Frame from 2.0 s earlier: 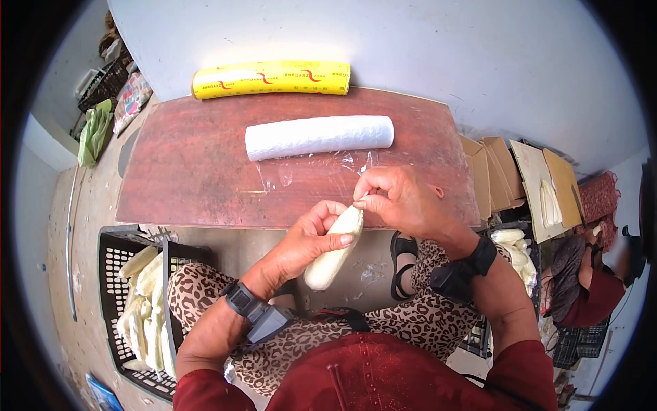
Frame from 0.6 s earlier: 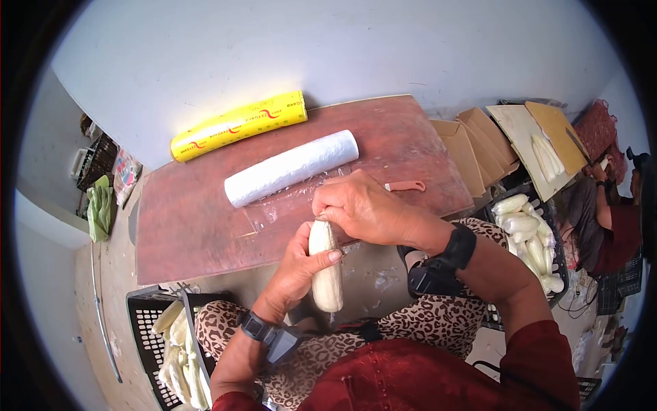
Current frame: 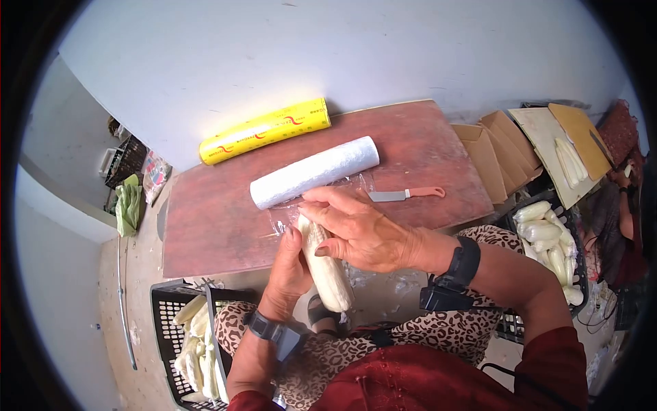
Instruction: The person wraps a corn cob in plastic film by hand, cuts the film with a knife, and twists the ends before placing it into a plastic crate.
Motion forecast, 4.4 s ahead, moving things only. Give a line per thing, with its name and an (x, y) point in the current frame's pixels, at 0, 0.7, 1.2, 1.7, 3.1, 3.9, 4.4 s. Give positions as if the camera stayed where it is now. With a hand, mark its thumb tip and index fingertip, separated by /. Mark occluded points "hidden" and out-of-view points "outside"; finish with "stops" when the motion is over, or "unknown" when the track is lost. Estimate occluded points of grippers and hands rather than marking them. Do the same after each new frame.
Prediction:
pale corn cob: (324, 264) (262, 283) (139, 363) (190, 358) hidden hidden hidden
left hand: (292, 227)/(321, 208) (208, 237)/(243, 236) (108, 339)/(119, 337) (172, 336)/(180, 339) (196, 333)/(195, 330) unknown
right hand: (316, 250)/(307, 209) (324, 196)/(319, 198) (327, 193)/(332, 195) (309, 218)/(314, 215) (310, 255)/(313, 248) unknown

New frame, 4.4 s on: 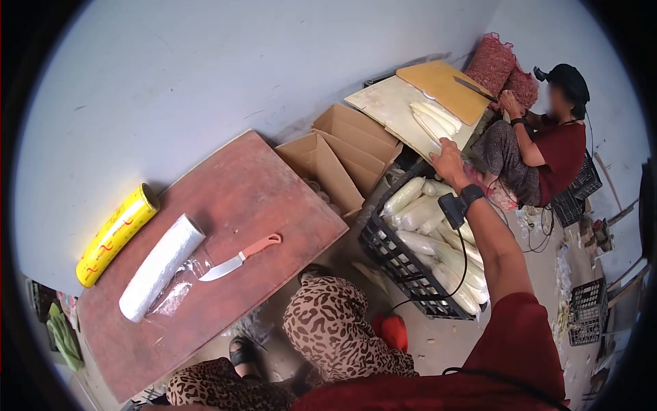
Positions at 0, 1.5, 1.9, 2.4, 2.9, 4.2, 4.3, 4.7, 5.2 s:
pale corn cob: (429, 128) (175, 315) (156, 394) (100, 353) (107, 331) (125, 281) (121, 271) (188, 228) (234, 265)
right hand: (430, 155)/(441, 140) (263, 266)/(263, 243) (195, 362)/(195, 327) (132, 356)/(124, 285) (118, 337)/(117, 299) (137, 310)/(130, 274) (131, 299)/(127, 264) (189, 251)/(195, 225) (265, 269)/(246, 247)

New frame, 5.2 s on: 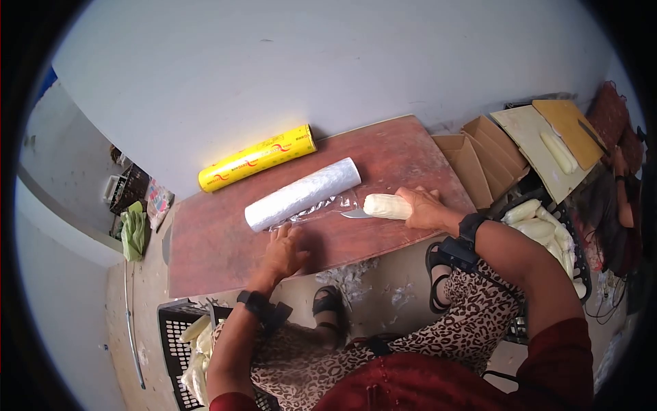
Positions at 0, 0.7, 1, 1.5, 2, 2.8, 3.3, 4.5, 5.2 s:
pale corn cob: (392, 207) (414, 194) (412, 179) (389, 176) (355, 178) (360, 182) (357, 183) (364, 184) (355, 186)
left hand: (305, 255)/(299, 227) (284, 256)/(277, 239) (283, 254)/(280, 233) (282, 252)/(275, 239) (281, 228)/(274, 230) (274, 236)/(274, 237) (275, 232)/(273, 233) (274, 228)/(272, 229) (265, 245)/(263, 246)
right hand: (408, 223)/(400, 200) (436, 197)/(422, 187) (429, 193)/(422, 173) (413, 187)/(398, 169) (377, 193)/(366, 172) (382, 196)/(369, 176) (379, 197)/(368, 177) (386, 198)/(377, 177) (376, 203)/(368, 180)

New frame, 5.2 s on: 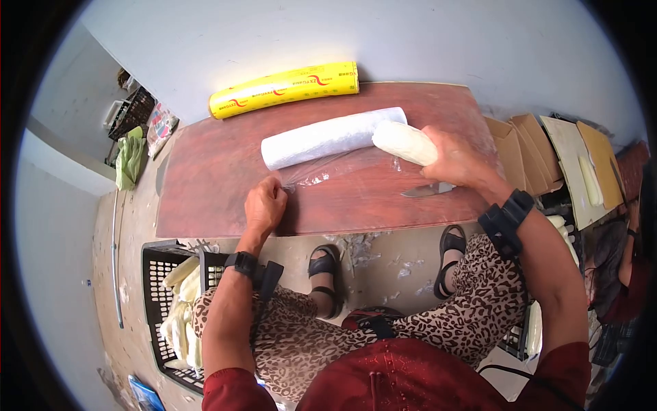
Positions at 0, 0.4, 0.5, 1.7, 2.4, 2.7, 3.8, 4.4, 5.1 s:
pale corn cob: (407, 144) (376, 150) (367, 147) (380, 139) (387, 140) (383, 143) (388, 183) (398, 166) (336, 161)
knife with pink handle: (439, 188) (439, 188) (439, 188) (439, 188) (439, 188) (439, 188) (439, 188) (440, 200) (460, 162)
left hand: (279, 190)/(276, 190) (280, 193)/(281, 189) (279, 195)/(281, 190) (289, 202)/(287, 200) (293, 196)/(290, 193) (291, 200)/(289, 198) (289, 202)/(291, 199) (284, 201)/(283, 193) (300, 206)/(300, 201)
right hand: (429, 171)/(423, 142) (396, 175)/(389, 147) (389, 173)/(383, 145) (396, 167)/(396, 140) (406, 167)/(404, 141) (405, 168)/(400, 142) (414, 197)/(402, 178) (421, 191)/(410, 165) (353, 179)/(342, 150)

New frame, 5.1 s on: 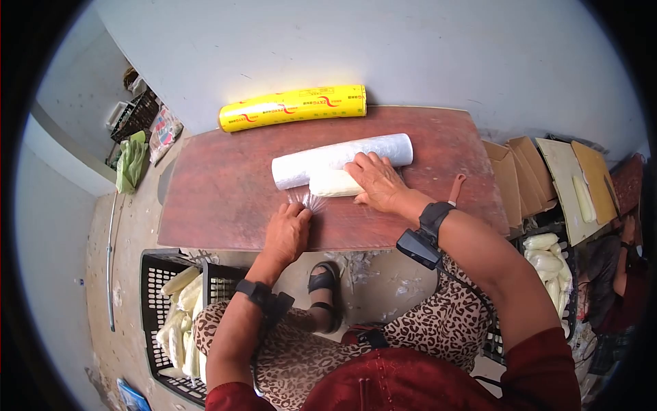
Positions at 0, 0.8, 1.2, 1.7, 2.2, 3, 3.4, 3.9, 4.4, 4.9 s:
pale corn cob: (344, 182) (349, 185) (355, 183) (355, 178) (355, 176) (354, 176) (357, 192) stops
white roll of plastic film: (342, 159) (342, 159) (344, 159) (340, 147) (340, 140) (340, 161) stops
left hand: (308, 223)/(308, 218) (330, 204)/(330, 176) (348, 203)/(347, 178) (350, 197)/(345, 169) (348, 195)/(342, 165) (342, 192)/(343, 165) (348, 206)/(342, 186) stops
right hand: (358, 199)/(350, 172) (365, 171)/(363, 149) (354, 163)/(353, 152) (349, 149)/(347, 134) (352, 137)/(352, 128) (369, 186)/(365, 168) (373, 201)/(368, 185) (374, 192)/(368, 180) (403, 209)/(409, 187) (411, 189)/(415, 186)

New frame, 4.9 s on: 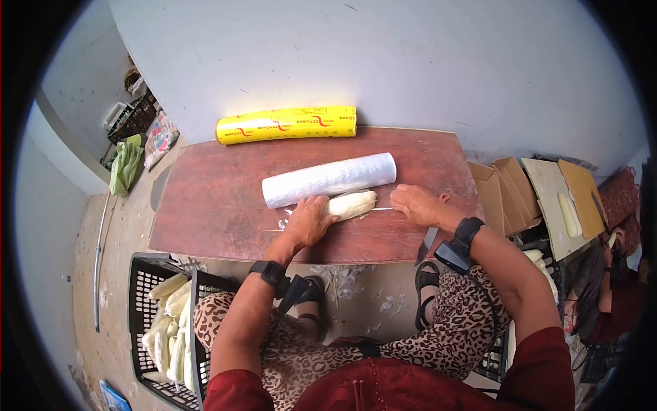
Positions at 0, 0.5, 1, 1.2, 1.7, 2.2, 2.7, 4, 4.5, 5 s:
pale corn cob: (345, 207) (342, 206) (339, 208) (339, 208) (339, 208) (340, 208) (339, 206) (332, 207) stops
left hand: (334, 218)/(326, 200) (322, 229)/(316, 198) (285, 239)/(280, 238) (291, 239)/(288, 234) (273, 227)/(272, 223) (300, 236)/(298, 233) (297, 216)/(295, 216) (318, 221)/(317, 205) (316, 226)/(317, 208) (326, 234)/(318, 202)
right hand: (396, 207)/(400, 204) (397, 191)/(403, 192) (394, 190)/(401, 191) (393, 190)/(401, 190) (394, 187)/(401, 188) (394, 185)/(400, 187) (388, 181)/(389, 184) (350, 220)/(344, 201) (349, 210)/(348, 207) (349, 212)/(348, 206)

